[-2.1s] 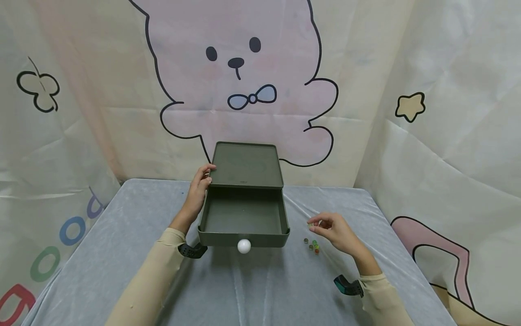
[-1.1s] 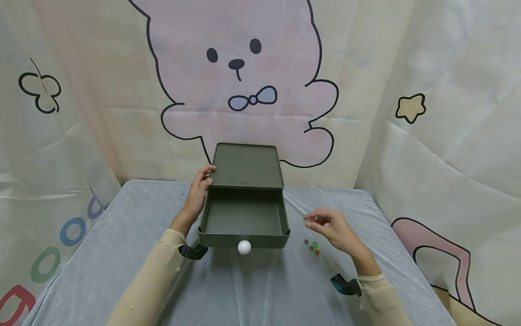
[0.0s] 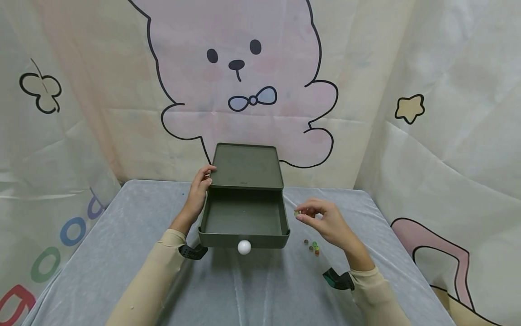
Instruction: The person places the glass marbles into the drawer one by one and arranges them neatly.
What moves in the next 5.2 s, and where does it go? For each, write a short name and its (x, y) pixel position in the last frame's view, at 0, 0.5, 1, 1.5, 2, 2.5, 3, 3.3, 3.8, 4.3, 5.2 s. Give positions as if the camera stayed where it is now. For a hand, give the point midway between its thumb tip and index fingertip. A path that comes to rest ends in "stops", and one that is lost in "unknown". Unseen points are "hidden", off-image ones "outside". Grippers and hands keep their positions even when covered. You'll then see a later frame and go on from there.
clear green glass marble: (298, 214) (288, 214) (279, 215) (272, 232) hidden hidden hidden hidden hidden hidden hidden
right hand: (301, 217) (291, 217) (283, 219) (282, 217) (288, 215) (297, 216) (305, 220) (309, 221) (313, 226) (314, 232) (318, 243)

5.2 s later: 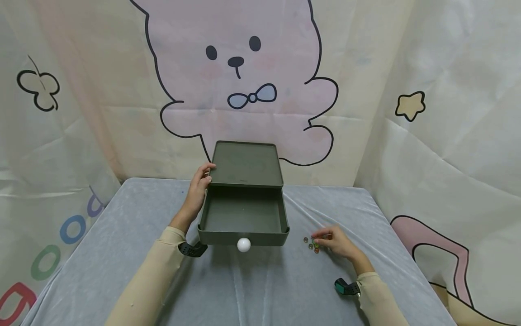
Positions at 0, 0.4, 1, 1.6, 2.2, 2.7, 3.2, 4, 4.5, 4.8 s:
green glass marble: (314, 241) (314, 241) (315, 241) (317, 237) (316, 227) (315, 220) (310, 215) (296, 208) (285, 210) (282, 212)
right hand: (318, 240) (318, 241) (319, 241) (321, 236) (320, 229) (318, 223) (314, 218) (299, 210) (288, 213) (286, 215)

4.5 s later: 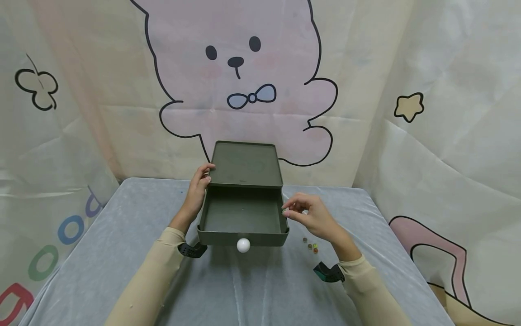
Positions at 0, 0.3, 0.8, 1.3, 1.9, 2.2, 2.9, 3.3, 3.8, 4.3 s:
green glass marble: (285, 210) (282, 212) (277, 229) hidden hidden hidden hidden hidden hidden hidden
right hand: (288, 213) (285, 215) (287, 213) (297, 212) (304, 217) (307, 221) (312, 231) (316, 236) (321, 244) (320, 247)

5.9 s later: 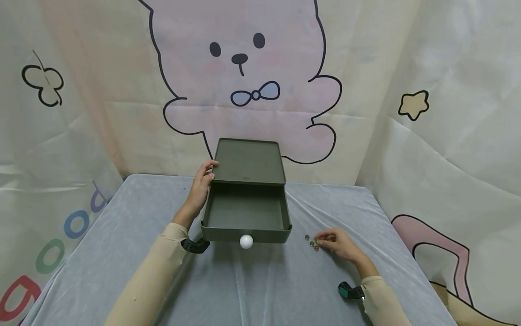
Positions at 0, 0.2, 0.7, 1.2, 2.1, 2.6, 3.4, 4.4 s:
yellow-green glass marble: (317, 242) (317, 238) (316, 233) (313, 229) (309, 224) (308, 223) (306, 218) (298, 213)
right hand: (321, 242) (322, 240) (320, 235) (316, 231) (313, 228) (313, 226) (310, 220) (302, 216)

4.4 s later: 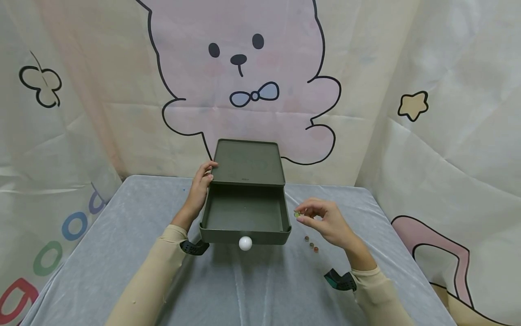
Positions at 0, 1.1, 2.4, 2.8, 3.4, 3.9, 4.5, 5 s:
yellow-green glass marble: (297, 215) (285, 215) (280, 219) hidden hidden hidden hidden hidden
right hand: (301, 217) (289, 218) (284, 220) (285, 219) (296, 216) (305, 214) (306, 217) (307, 221)

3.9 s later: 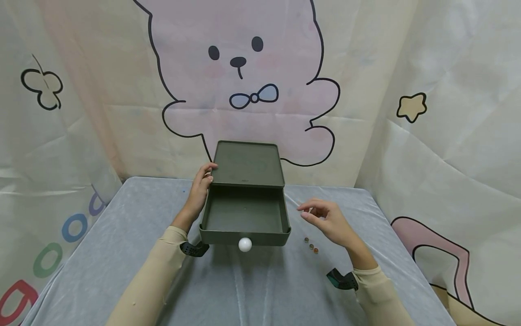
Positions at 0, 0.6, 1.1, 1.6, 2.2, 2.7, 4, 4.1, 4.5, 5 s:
right hand: (305, 215) (306, 219) (307, 223) (309, 228) (310, 234) (309, 239) (309, 242) (309, 242) (311, 240) (311, 239)

